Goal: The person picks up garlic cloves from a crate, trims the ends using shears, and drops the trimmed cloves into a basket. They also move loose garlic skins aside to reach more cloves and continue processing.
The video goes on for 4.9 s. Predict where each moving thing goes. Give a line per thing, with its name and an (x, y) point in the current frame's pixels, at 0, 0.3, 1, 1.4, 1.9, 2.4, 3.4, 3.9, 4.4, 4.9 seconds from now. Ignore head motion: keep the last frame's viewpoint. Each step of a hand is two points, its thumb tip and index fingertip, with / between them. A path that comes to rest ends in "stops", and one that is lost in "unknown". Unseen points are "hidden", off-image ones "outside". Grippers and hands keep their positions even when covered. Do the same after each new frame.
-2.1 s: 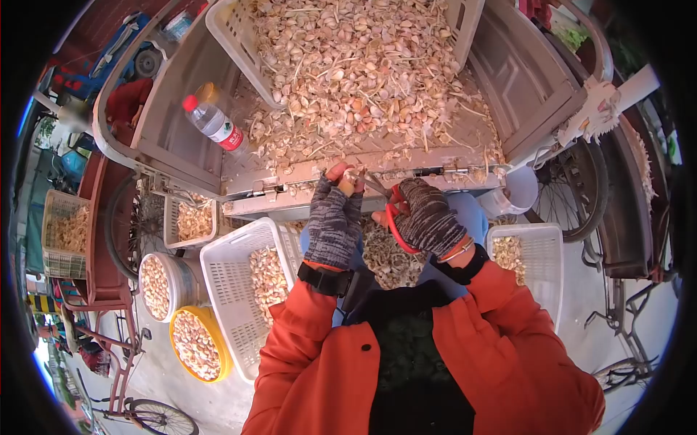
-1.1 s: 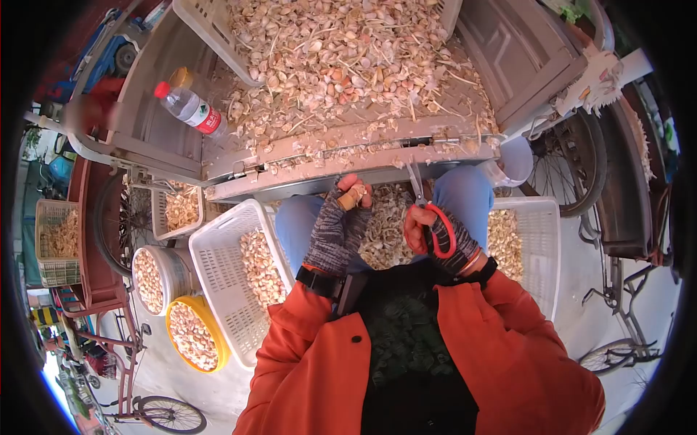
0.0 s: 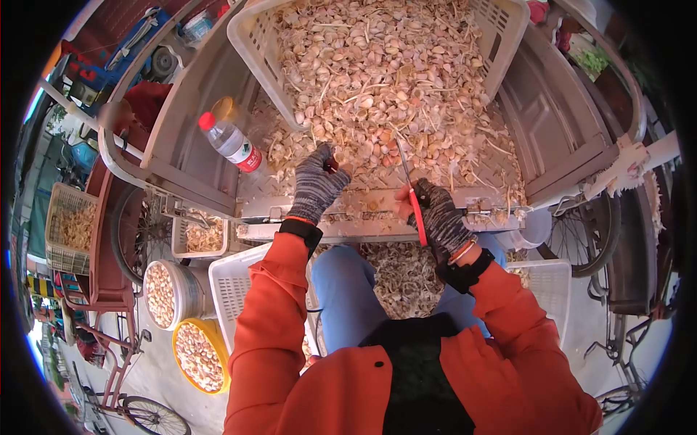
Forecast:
red-handled shears: (413, 196) (416, 190) (445, 238) (403, 232) (406, 209) (427, 260) (412, 227) (409, 197) (432, 248) (417, 244)
garlic clove: hidden (396, 211) (383, 247) hidden hidden hidden hidden hidden hidden hidden
garlic clove: hidden hidden hidden hidden (350, 181) (386, 245) hidden hidden hidden hidden
garlic clove: hidden hidden hidden hidden hidden hidden hidden (374, 216) (400, 276) (397, 255)
left hand: (344, 166)/(335, 156) (394, 220)/(390, 199) (372, 246)/(384, 240) (316, 150)/(309, 149) (358, 191)/(351, 182) (391, 260)/(383, 244) (317, 152)/(307, 141) (381, 223)/(375, 210) (400, 284)/(396, 275) (392, 266)/(400, 253)
right hand: (394, 207)/(401, 199) (402, 209)/(414, 191) (431, 248)/(433, 242) (409, 241)/(407, 226) (408, 227)/(415, 201) (428, 270)/(433, 250) (400, 242)/(410, 228) (394, 225)/(403, 204) (411, 280)/(415, 264) (401, 264)/(406, 241)

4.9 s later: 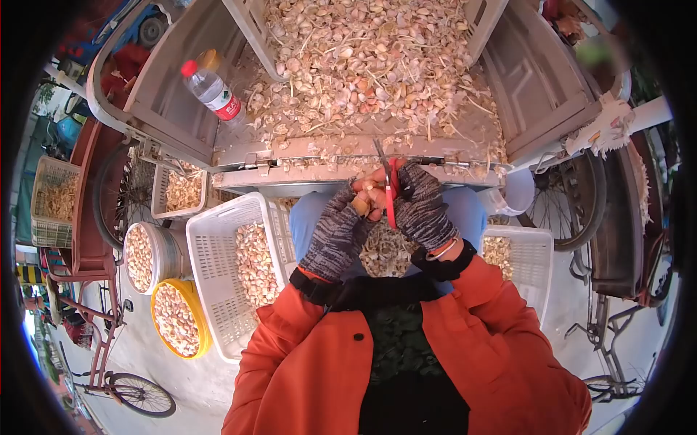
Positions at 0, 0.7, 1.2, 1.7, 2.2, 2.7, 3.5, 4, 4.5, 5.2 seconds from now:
red-handled shears: (389, 178) (384, 210) (367, 209) (393, 186) (398, 193) (391, 158) (397, 167) (384, 152) (367, 168) (368, 152)
garlic clove: (367, 187) (341, 198) hidden hidden hidden hidden hidden hidden hidden hidden
garlic clove: hidden hidden hidden hidden (299, 84) (329, 122) hidden hidden hidden hidden
garlic clove: hidden hidden hidden hidden hidden hidden hidden (296, 98) (328, 151) hidden
left hand: (360, 194)/(370, 184) (336, 208)/(340, 197) (253, 246)/(245, 237) (287, 69)/(289, 54) (296, 86)/(294, 82) (314, 122)/(323, 111) (285, 149)/(289, 145) (297, 100)/(300, 95) (315, 147)/(330, 146) (270, 115)/(273, 116)
right hand: (372, 197)/(378, 175) (389, 221)/(390, 201) (360, 221)/(372, 207) (381, 199)/(394, 185) (388, 202)/(400, 191) (387, 178)/(399, 154) (376, 170)/(392, 165) (379, 161)/(387, 150) (372, 180)/(381, 158) (355, 162)/(363, 156)

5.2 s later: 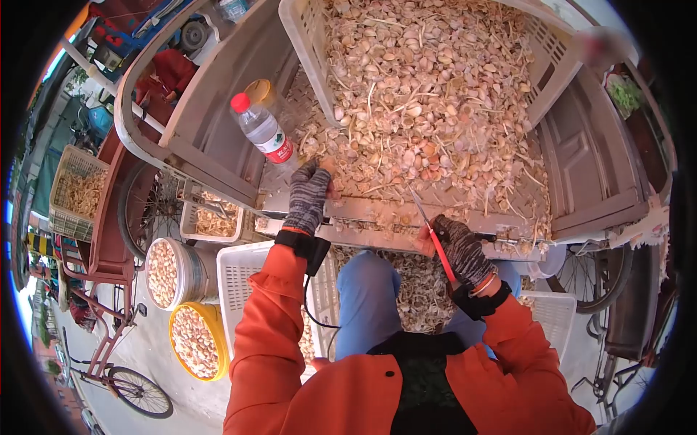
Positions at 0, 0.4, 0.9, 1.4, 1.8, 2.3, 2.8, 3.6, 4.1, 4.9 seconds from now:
red-handled shears: (433, 235) (445, 224) (435, 259) (422, 279) (436, 255) (459, 263) (513, 288) (457, 328) (464, 309) (474, 276)
garlic clove: hidden hidden (402, 243) (325, 262) hidden hidden hidden hidden hidden hidden
garlic clove: hidden hidden hidden hidden hidden (384, 167) (502, 260) (524, 305) hidden hidden
left hand: (329, 172)/(331, 172) (356, 155)/(354, 147) (398, 254)/(401, 236) (324, 272)/(324, 259) (339, 207)/(336, 193) (384, 179)/(385, 161) (493, 272)/(497, 246) (523, 314)/(526, 297) (552, 331)/(568, 292) (394, 169)/(392, 158)
right hand: (420, 245)/(427, 237) (434, 238)/(446, 224) (438, 272)/(448, 253) (404, 296)/(417, 283) (424, 267)/(436, 253) (448, 271)/(456, 261) (505, 298)/(517, 282) (455, 341)/(453, 329) (464, 322)/(462, 318) (466, 278)/(466, 273)

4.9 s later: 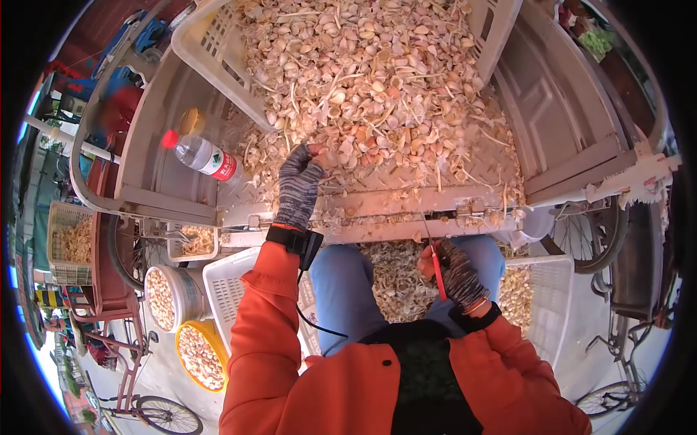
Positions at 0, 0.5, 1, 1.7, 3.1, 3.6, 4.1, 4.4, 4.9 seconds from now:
red-handled shears: (435, 259) (431, 264) (364, 183) (365, 199) (339, 190) (390, 264) (299, 212) (323, 221) (382, 276)
garlic clove: hidden hidden hidden hidden (328, 203) (302, 224) hidden hidden hidden
garlic clove: hidden hidden hidden hidden hidden hidden hidden (310, 250) (309, 306)
left hand: (324, 164)/(321, 153) (331, 171)/(330, 166) (272, 178)/(279, 172) (289, 192)/(286, 179) (325, 208)/(332, 205) (300, 227)/(309, 227) (276, 251)/(288, 248) (309, 261)/(313, 254) (306, 313)/(308, 295)
right hand: (425, 263)/(425, 257) (419, 270)/(422, 265) (366, 191)/(382, 185) (366, 205)/(378, 191) (348, 196)/(341, 172) (391, 270)/(394, 254) (302, 216)/(301, 204) (315, 244)/(317, 224) (386, 280)/(389, 264)

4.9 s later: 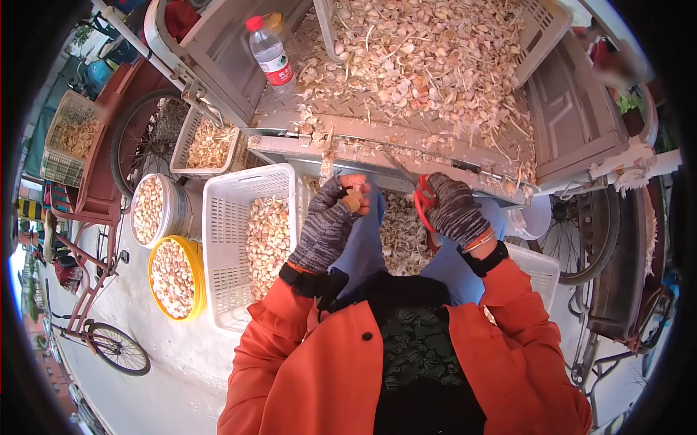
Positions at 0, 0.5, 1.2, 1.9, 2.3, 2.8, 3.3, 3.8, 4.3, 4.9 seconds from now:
red-handled shears: (419, 190) (413, 201) (440, 188) (447, 178) (462, 171) (442, 205) (433, 198) (444, 189) (449, 170) (454, 205)
garlic clove: hidden hidden hidden (390, 86) (434, 134) (421, 157) hidden hidden hidden hidden
garlic clove: hidden hidden hidden hidden hidden hidden hidden hidden (386, 91) (444, 169)
left hand: (350, 195)/(354, 181) (358, 113)/(359, 96) (392, 90)/(384, 82) (394, 83)/(397, 86) (427, 136)/(427, 124) (417, 163)/(417, 153) (380, 105)/(378, 93) (379, 103)/(380, 87) (384, 90)/(395, 93) (432, 178)/(438, 183)
right hand: (423, 194)/(427, 182) (415, 206)/(416, 194) (444, 196)/(444, 181) (447, 193)/(453, 180) (455, 185)/(473, 170) (441, 207)/(448, 201) (428, 198)/(434, 192) (440, 190)/(443, 184) (437, 179)/(449, 169) (445, 219)/(459, 202)

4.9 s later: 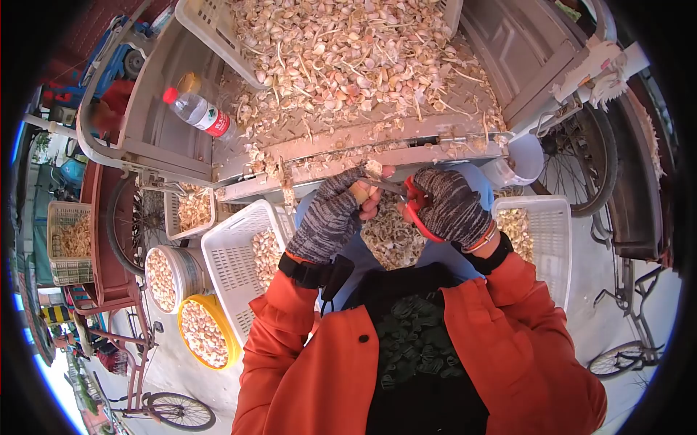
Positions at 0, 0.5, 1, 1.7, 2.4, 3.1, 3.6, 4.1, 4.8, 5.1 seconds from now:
red-handled shears: (406, 196) (408, 195) (416, 198) (413, 193) (410, 196) (413, 163) (410, 152) (376, 126) (392, 195) (407, 197)
garlic clove: hidden hidden hidden hidden hidden hidden hidden (305, 113) (351, 158) (315, 149)
left hand: (361, 184)/(375, 183) (364, 181)/(381, 175) (337, 201)/(338, 199) (308, 109)/(301, 97) (303, 105)/(303, 101) (339, 133)/(343, 124) (328, 109)/(319, 107) (305, 115)/(309, 108) (347, 166)/(343, 151) (313, 146)/(319, 141)
right hand: (401, 214)/(412, 190) (406, 209)/(418, 190) (409, 211)/(411, 202) (404, 194)/(406, 190) (402, 200)/(406, 193) (402, 179)/(412, 158) (406, 162)/(411, 146) (380, 133)/(380, 123) (385, 206)/(394, 205) (391, 203)/(397, 211)

